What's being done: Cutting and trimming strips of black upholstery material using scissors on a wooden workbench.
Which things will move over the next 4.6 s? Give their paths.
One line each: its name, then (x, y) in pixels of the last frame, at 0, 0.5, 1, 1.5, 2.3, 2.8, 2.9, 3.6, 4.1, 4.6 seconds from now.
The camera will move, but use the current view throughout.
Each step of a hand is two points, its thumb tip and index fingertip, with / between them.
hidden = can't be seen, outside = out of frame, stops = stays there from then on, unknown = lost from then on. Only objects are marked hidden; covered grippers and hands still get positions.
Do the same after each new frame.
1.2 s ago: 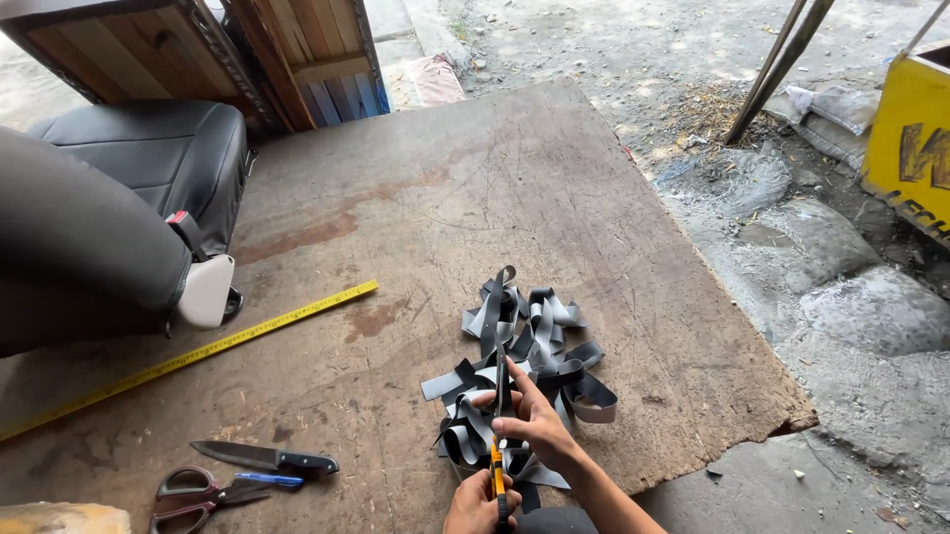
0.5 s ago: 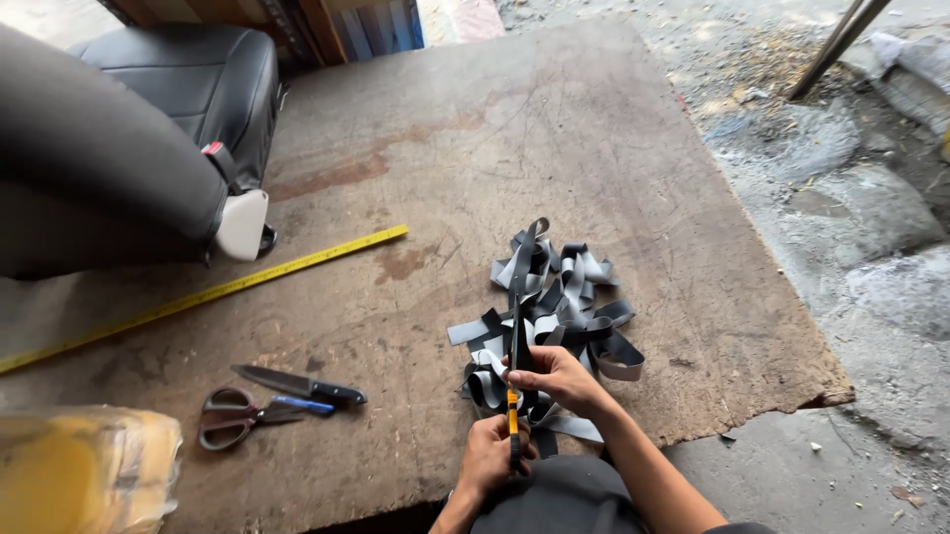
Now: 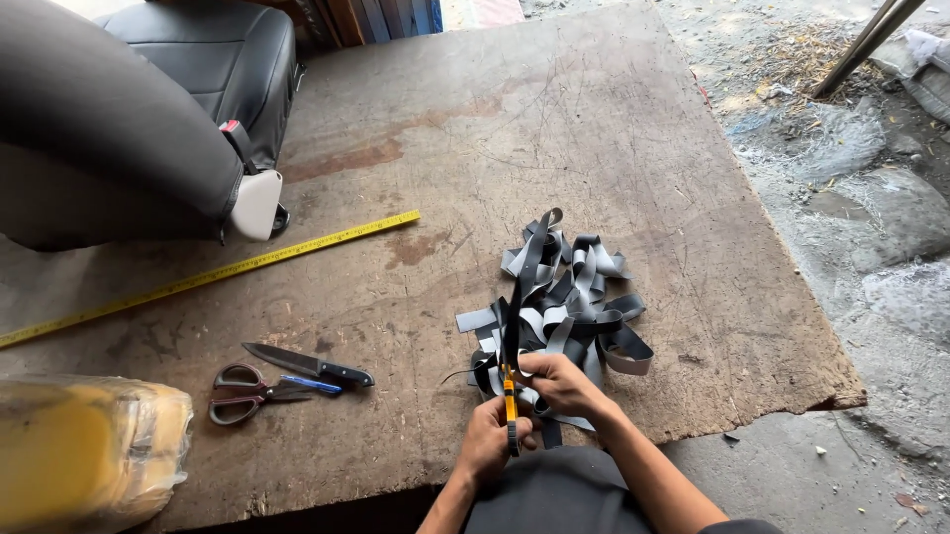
yellow-and-black handled scissors: (509, 386) (481, 366) (483, 378) (441, 348) (532, 380) (535, 370) (535, 369) (530, 378) stops
black upholstery strip: (515, 344) (559, 324) (536, 355) (514, 374) (558, 271) (562, 283) (560, 289) (550, 300) (552, 307) (554, 311)
left hand: (529, 426)/(532, 411) (511, 401)/(510, 394) (512, 386)/(497, 381) (482, 363)/(474, 363) (540, 436)/(541, 416) (545, 424)/(543, 406) (545, 423)/(541, 406) (542, 424)/(540, 408) (550, 432)/(546, 419) (553, 434)/(545, 414)
right hand: (522, 378)/(514, 388) (544, 328)/(533, 325) (524, 354)/(506, 341) (514, 386)/(508, 374) (561, 285)/(579, 230) (562, 312)/(583, 236) (558, 317)/(575, 243) (549, 331)/(561, 253) (553, 319)/(559, 269) (547, 338)/(561, 275)

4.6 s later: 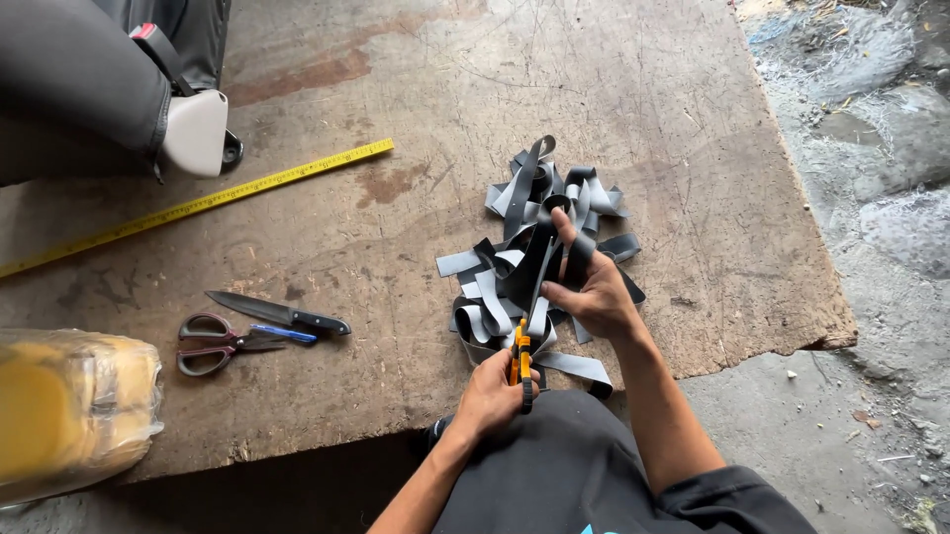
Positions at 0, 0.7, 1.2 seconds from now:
yellow-and-black handled scissors: (522, 335) (514, 333) (490, 315)
black upholstery strip: (546, 260) (531, 278) (532, 317)
left hand: (541, 388)/(534, 366) (530, 374)/(526, 367) (513, 355)/(510, 346)
right hand: (537, 291)/(555, 218) (524, 314)/(527, 229) (540, 340)/(527, 272)

